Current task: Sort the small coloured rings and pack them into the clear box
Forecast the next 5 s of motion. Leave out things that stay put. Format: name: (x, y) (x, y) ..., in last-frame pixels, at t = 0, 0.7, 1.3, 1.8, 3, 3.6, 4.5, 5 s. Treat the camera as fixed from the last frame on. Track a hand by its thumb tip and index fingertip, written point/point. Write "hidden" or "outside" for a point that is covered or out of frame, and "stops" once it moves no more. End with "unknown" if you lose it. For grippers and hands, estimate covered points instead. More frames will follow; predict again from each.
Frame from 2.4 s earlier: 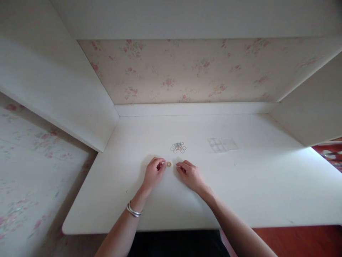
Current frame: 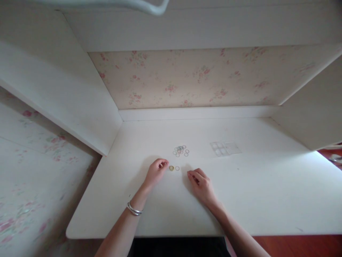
small pale ring: hidden (179, 153) (179, 166) (180, 168) hidden hidden hidden hidden
pink ring: hidden hidden hidden hidden (183, 156) (177, 168) hidden hidden
left hand: (168, 163)/(169, 163) (179, 156)/(181, 158) (179, 166)/(180, 168) (171, 163)/(172, 164) (167, 168)/(167, 168) (165, 167)/(166, 167) (182, 158)/(183, 157) (182, 155)/(182, 157)
right hand: (190, 174)/(186, 175) (192, 173)/(187, 174) (192, 171)/(188, 172) (191, 171)/(188, 172) (185, 158)/(183, 158) (179, 171)/(176, 171) (191, 170)/(187, 171) (191, 170)/(187, 171)

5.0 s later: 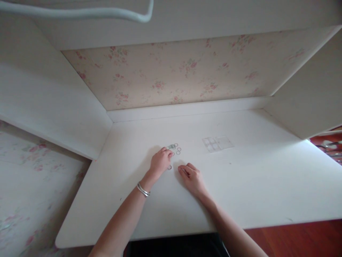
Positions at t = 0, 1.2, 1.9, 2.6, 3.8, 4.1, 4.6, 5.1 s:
pink ring: (173, 154) (169, 167) hidden hidden hidden hidden hidden hidden
pink ring: hidden (172, 154) (168, 168) (168, 167) (168, 167) hidden hidden hidden
small pale ring: hidden hidden hidden hidden (169, 159) (169, 167) (167, 168) hidden
left hand: (172, 154)/(173, 156) (156, 170)/(157, 170) (156, 171)/(158, 171) (167, 164)/(169, 164) (168, 160)/(170, 161) (168, 168)/(170, 169) (157, 164)/(157, 164) (154, 166)/(155, 167)
right hand: (181, 169)/(178, 170) (175, 159)/(172, 156) (171, 169)/(169, 170) (185, 170)/(182, 171) (186, 168)/(183, 169) (186, 169)/(183, 169) (184, 167)/(181, 168) (172, 153)/(171, 152)

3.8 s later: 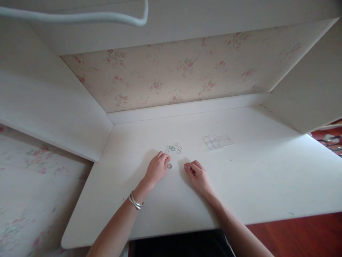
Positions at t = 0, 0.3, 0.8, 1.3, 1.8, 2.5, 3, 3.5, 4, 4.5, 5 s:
small pale ring: (169, 158) (170, 166) (168, 167) hidden hidden hidden hidden hidden hidden hidden hidden
blue ring: hidden hidden hidden (172, 150) (174, 151) (173, 166) (175, 166) (175, 166) (175, 166) hidden hidden
blue ring: hidden hidden hidden hidden hidden hidden hidden (173, 148) (174, 157) (175, 165) (175, 166)
left hand: (169, 159)/(170, 160) (169, 167)/(171, 168) (158, 164)/(158, 164) (155, 166)/(156, 166) (154, 165)/(156, 166) (155, 166)/(156, 166) (167, 159)/(168, 160) (175, 151)/(175, 151) (174, 159)/(175, 159) (176, 167)/(178, 168) (156, 161)/(157, 161)
right hand: (187, 167)/(184, 167) (187, 167)/(183, 167) (185, 166)/(182, 167) (173, 152)/(172, 151) (175, 152)/(173, 153) (175, 169)/(173, 169) (182, 164)/(179, 164) (183, 163)/(180, 164) (183, 163)/(180, 165) (182, 165)/(179, 166) (178, 170)/(175, 167)

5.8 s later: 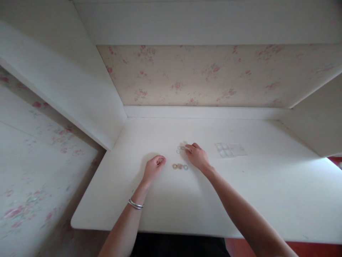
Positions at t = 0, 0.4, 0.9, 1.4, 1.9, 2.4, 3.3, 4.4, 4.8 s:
blue ring: (191, 153) (191, 153) (192, 158) (187, 168) stops
right hand: (188, 150)/(186, 148) (194, 157)/(191, 155) (193, 159)/(192, 160) (190, 168)/(188, 169) (188, 172)/(185, 164) (188, 168)/(185, 166) (187, 170)/(186, 167) (188, 169)/(185, 166) (188, 162)/(187, 158)

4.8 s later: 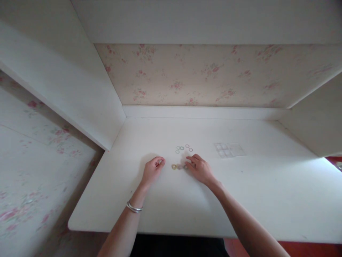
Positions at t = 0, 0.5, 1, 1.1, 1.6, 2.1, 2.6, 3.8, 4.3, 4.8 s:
blue ring: (182, 148) (183, 149) (188, 154) (190, 156) (192, 164) (192, 165) (191, 166) (185, 167) hidden hidden
purple ring: (191, 150) (191, 150) (191, 150) (191, 150) (191, 150) (191, 150) (191, 150) (192, 153) (186, 166) (186, 167)
right hand: (188, 162)/(186, 159) (184, 152)/(182, 152) (191, 155)/(187, 155) (193, 157)/(190, 157) (196, 165)/(192, 166) (196, 166)/(192, 166) (195, 167)/(191, 167) (194, 154)/(192, 155) (190, 167)/(187, 167) (196, 167)/(192, 167)

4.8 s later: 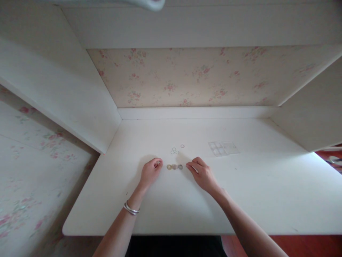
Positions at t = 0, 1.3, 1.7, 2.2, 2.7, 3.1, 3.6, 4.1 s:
purple ring: (182, 146) (181, 165) (182, 167) (181, 167) hidden hidden hidden hidden
pale green ring: (177, 152) (177, 152) (177, 152) (179, 153) (182, 156) (187, 166) stops
left hand: (163, 162)/(164, 163) (182, 165)/(183, 166) (183, 167)/(183, 169) (167, 173)/(167, 174) (167, 174)/(167, 175) (167, 174)/(168, 175) (169, 165)/(169, 165) (175, 154)/(175, 156)
right hand: (190, 166)/(186, 167) (198, 169)/(194, 170) (198, 170)/(194, 170) (184, 156)/(181, 153) (184, 156)/(183, 158) (189, 167)/(187, 168) (201, 170)/(198, 170) (202, 171)/(198, 171)

